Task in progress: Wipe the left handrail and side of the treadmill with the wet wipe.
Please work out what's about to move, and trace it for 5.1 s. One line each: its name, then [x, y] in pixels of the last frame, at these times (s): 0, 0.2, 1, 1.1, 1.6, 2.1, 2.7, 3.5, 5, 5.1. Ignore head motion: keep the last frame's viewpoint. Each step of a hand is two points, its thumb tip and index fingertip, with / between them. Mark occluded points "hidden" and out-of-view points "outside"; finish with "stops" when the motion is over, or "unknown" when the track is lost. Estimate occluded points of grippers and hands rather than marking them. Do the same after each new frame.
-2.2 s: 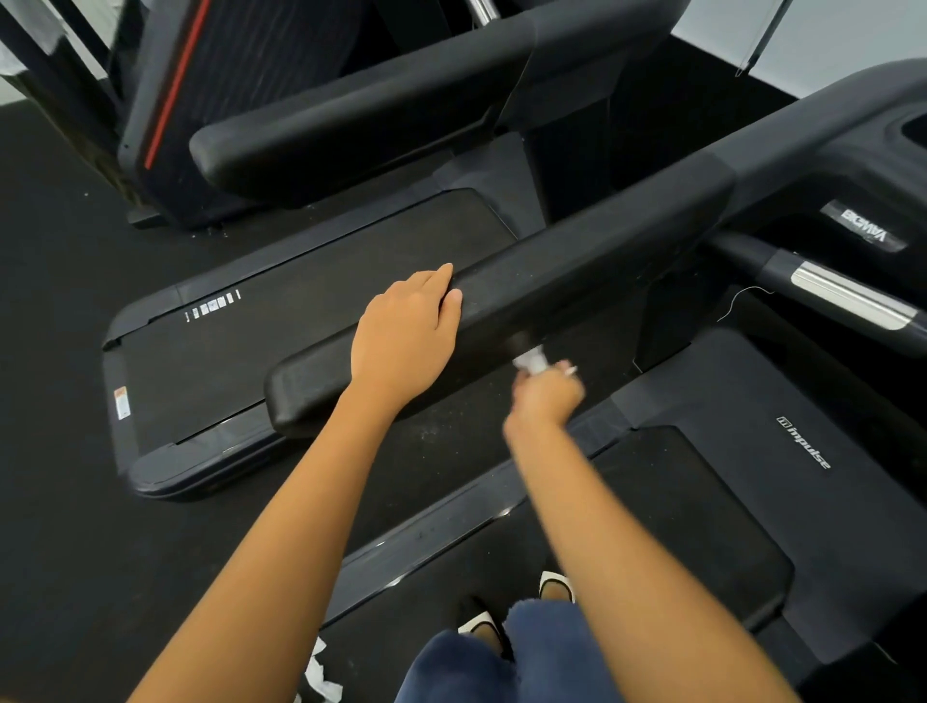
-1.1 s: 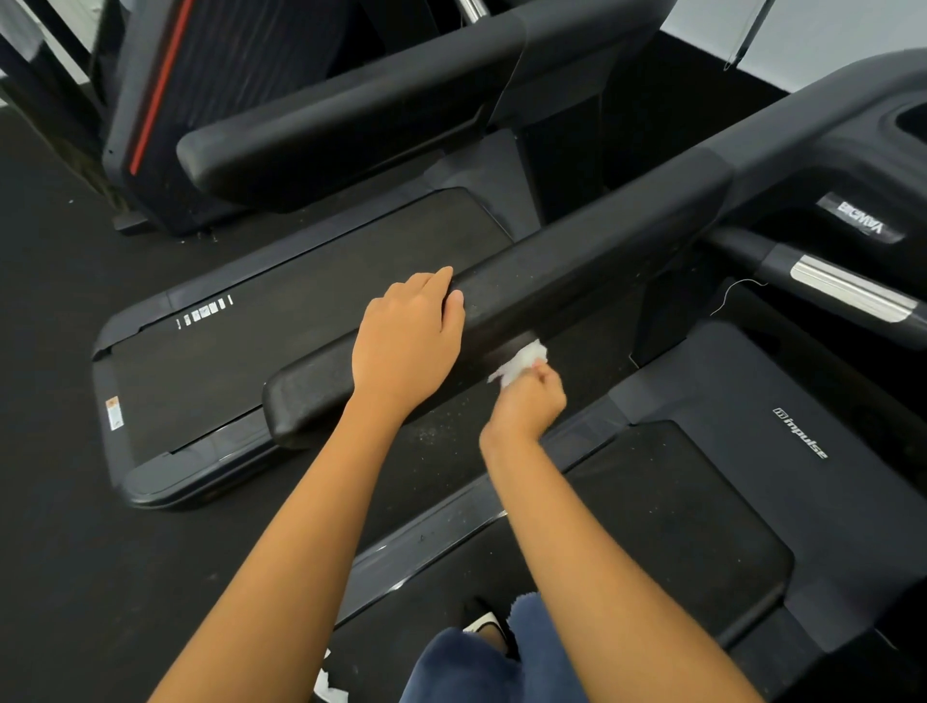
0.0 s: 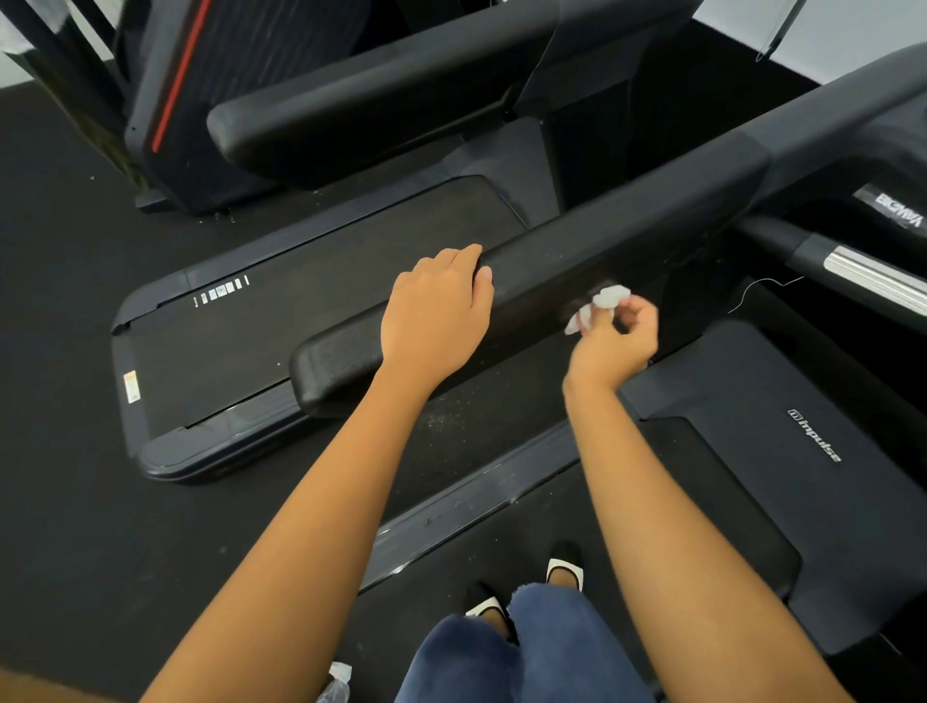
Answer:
white wet wipe: [600, 304] [484, 381] [528, 356] [544, 345] [509, 361] [529, 349] [495, 370] [442, 408] [468, 246] [417, 278]
left hand: [481, 266]/[472, 245] [480, 268]/[472, 247] [479, 285]/[473, 250] [477, 284]/[474, 245] [474, 286]/[469, 256] [475, 281]/[473, 249] [474, 281]/[474, 248] [472, 284]/[473, 246] [354, 315]/[375, 288] [347, 323]/[371, 288]
right hand: [594, 311]/[604, 300] [479, 386]/[482, 374] [535, 352]/[544, 340] [552, 343]/[563, 331] [520, 356]/[523, 349] [540, 343]/[544, 336] [499, 371]/[501, 365] [469, 397]/[460, 388] [443, 299]/[426, 290] [429, 316]/[400, 305]

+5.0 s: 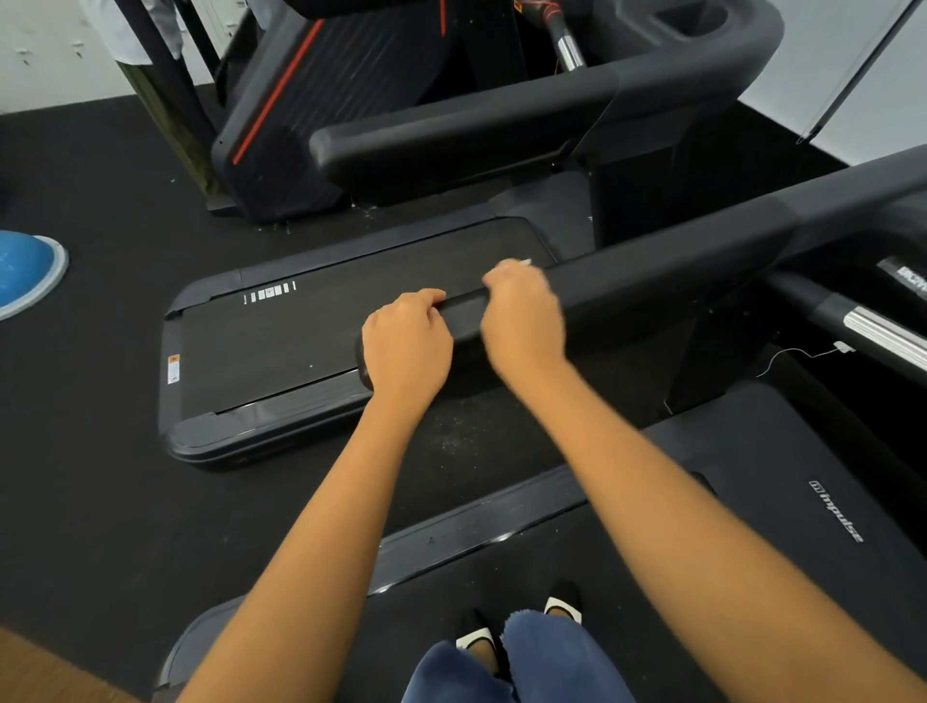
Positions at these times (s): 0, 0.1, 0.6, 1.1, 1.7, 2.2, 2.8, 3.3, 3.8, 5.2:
white wet wipe: [524, 262] [477, 283] [518, 280] [370, 382] [642, 246] [665, 227] [685, 235] [635, 256] [680, 217] [774, 227]
left hand: [420, 306]/[439, 288] [414, 313]/[436, 287] [398, 304]/[423, 288] [388, 287]/[414, 281] [482, 288]/[487, 274] [529, 292]/[523, 261] [566, 276]/[558, 252] [565, 277]/[560, 255] [540, 281]/[546, 255] [715, 224]/[735, 198]
right hand: [497, 304]/[482, 296] [482, 317]/[458, 305] [517, 336]/[495, 313] [404, 393]/[376, 375] [656, 278]/[636, 255] [679, 262]/[655, 244] [667, 285]/[654, 255] [617, 298]/[620, 266] [666, 256]/[652, 236] [789, 230]/[790, 199]

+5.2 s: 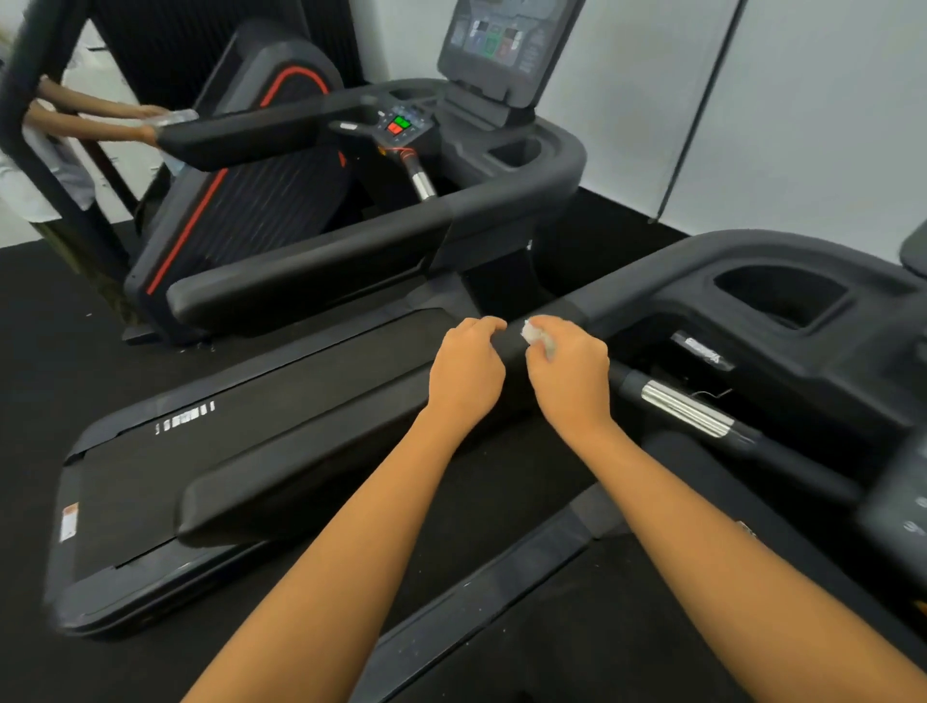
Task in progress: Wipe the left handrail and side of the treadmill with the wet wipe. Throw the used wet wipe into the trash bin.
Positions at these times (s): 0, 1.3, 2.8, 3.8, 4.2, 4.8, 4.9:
white wet wipe: [536, 336] outside hidden outside outside outside outside
left hand: [490, 339]/[506, 314] outside unknown
right hand: [545, 338]/[542, 312] outside unknown

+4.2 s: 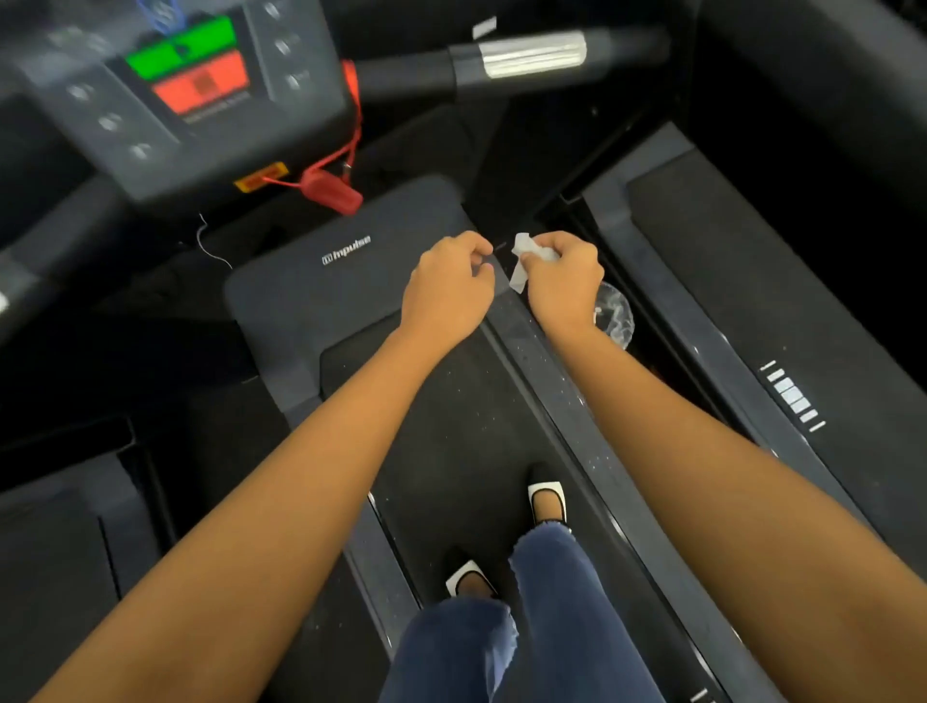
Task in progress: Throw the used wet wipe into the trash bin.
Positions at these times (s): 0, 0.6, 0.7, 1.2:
white wet wipe: [527, 255] [572, 292] [574, 306] [590, 322]
left hand: [485, 260]/[494, 244] [555, 298]/[558, 292] [556, 310]/[558, 303] [565, 327]/[567, 322]
right hand: [532, 249]/[530, 248] [578, 292]/[575, 290] [578, 309]/[576, 303] [593, 325]/[595, 315]

